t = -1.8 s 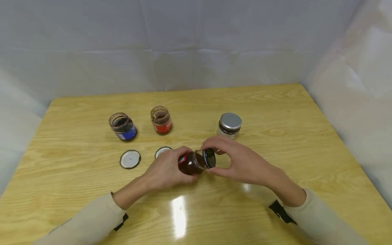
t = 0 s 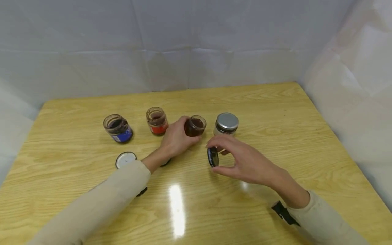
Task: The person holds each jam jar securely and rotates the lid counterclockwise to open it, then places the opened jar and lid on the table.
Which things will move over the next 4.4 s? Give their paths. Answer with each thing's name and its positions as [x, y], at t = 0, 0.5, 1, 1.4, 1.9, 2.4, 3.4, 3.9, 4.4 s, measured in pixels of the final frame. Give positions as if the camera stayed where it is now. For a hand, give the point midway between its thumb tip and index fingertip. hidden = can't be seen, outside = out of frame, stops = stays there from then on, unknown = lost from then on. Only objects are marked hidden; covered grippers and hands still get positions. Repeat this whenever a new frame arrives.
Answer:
dark red jam jar: [194, 127] [193, 123] stops
black lid with white inside: [213, 157] [212, 157] [211, 155] [212, 148] [215, 142] [213, 142] [197, 151] [193, 153] [193, 153]
left hand: [191, 128] [190, 123] [192, 118] [191, 117] [183, 126] [182, 140] [177, 153] unknown
right hand: [204, 157] [203, 157] [203, 156] [205, 148] [207, 141] [207, 142] [192, 151] [187, 153] [188, 153]

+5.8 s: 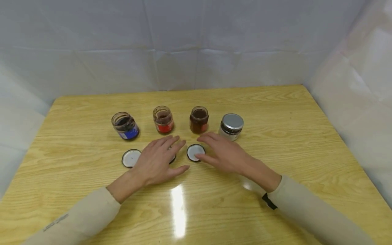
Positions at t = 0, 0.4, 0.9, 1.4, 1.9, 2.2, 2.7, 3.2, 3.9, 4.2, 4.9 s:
jam jar with white label: [231, 130] [231, 130] [231, 130] [231, 130] [231, 130] [231, 130] [230, 128] [233, 127] [232, 127] [234, 125] [221, 134]
silver jar lid: [233, 122] [233, 122] [233, 122] [233, 122] [233, 122] [233, 122] [233, 121] [236, 120] [235, 121] [237, 117] [223, 127]
left hand: [182, 152] [189, 147] [202, 137] [217, 133] [222, 131] [222, 129] [225, 127] [228, 126] [228, 126] [231, 122] [219, 131]
right hand: [192, 146] [203, 139] [229, 119] unknown

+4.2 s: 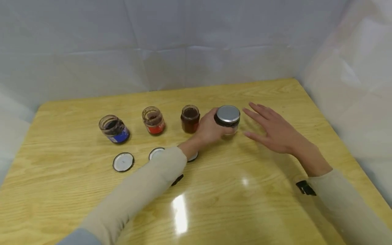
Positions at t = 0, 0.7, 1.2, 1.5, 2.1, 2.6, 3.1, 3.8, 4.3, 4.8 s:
jam jar with white label: [227, 122] [212, 133] [188, 141] [181, 143] [173, 147] [173, 152] [175, 157] stops
silver jar lid: [228, 114] [214, 126] [191, 134] [184, 137] [179, 142] [182, 148] [183, 152] stops
left hand: [223, 119] [210, 130] [189, 140] [182, 142] [175, 146] [174, 152] [177, 156] [178, 155] [178, 160] [178, 158]
right hand: [239, 122] [233, 123] [210, 127] [201, 130] [186, 135] [175, 145] [174, 152] [177, 149] [176, 157] [177, 151]

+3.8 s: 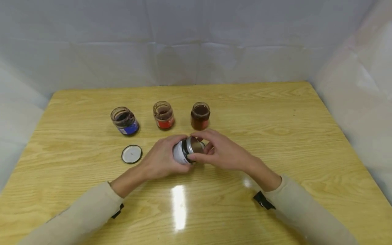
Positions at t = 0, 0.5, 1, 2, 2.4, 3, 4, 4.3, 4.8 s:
jam jar with white label: [185, 151] [185, 155] [186, 153] [186, 156] stops
silver jar lid: [195, 148] [195, 153] [195, 150] [196, 153] stops
left hand: [186, 151] [186, 157] [186, 155] [187, 160] [187, 159] [187, 161] [188, 160] [187, 160] [185, 159]
right hand: [186, 146] [185, 153] [186, 148] [187, 154] [186, 151] [188, 151] [190, 155] stops

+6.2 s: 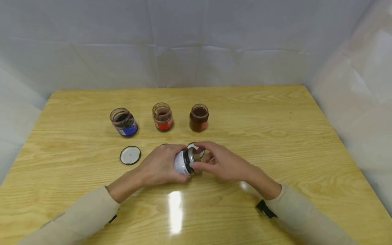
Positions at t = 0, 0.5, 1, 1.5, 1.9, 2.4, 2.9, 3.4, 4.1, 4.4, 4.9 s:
silver jar lid: [195, 159] [197, 164] [195, 161] [195, 162] [196, 162] [197, 164] [197, 164] [196, 164] [201, 165] [201, 167] [208, 159]
right hand: [188, 155] [190, 162] [186, 160] [186, 159] [187, 159] [188, 160] [188, 161] [187, 161] [190, 164] [192, 165] [200, 159]

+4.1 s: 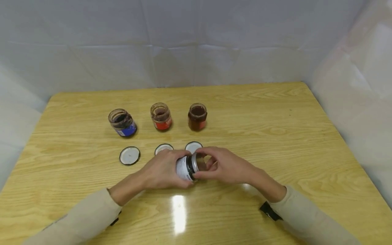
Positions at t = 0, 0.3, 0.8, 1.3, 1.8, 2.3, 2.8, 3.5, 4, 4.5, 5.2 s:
jam jar with white label: [188, 167] [188, 168] [188, 164] [194, 154] [201, 146] [215, 139] [224, 132] [226, 124] stops
silver jar lid: [199, 164] [200, 166] [206, 158] [219, 148] [227, 143] [235, 140] [244, 139] [245, 141] [243, 140] [242, 142] [233, 150]
left hand: [188, 169] [188, 169] [188, 164] [192, 155] [199, 145] [211, 138] [221, 132] [222, 123] [225, 117] [225, 122] [205, 150]
right hand: [188, 163] [191, 164] [198, 158] [211, 147] [219, 142] [226, 140] [236, 139] [238, 141] [237, 140] [238, 141] [228, 148]

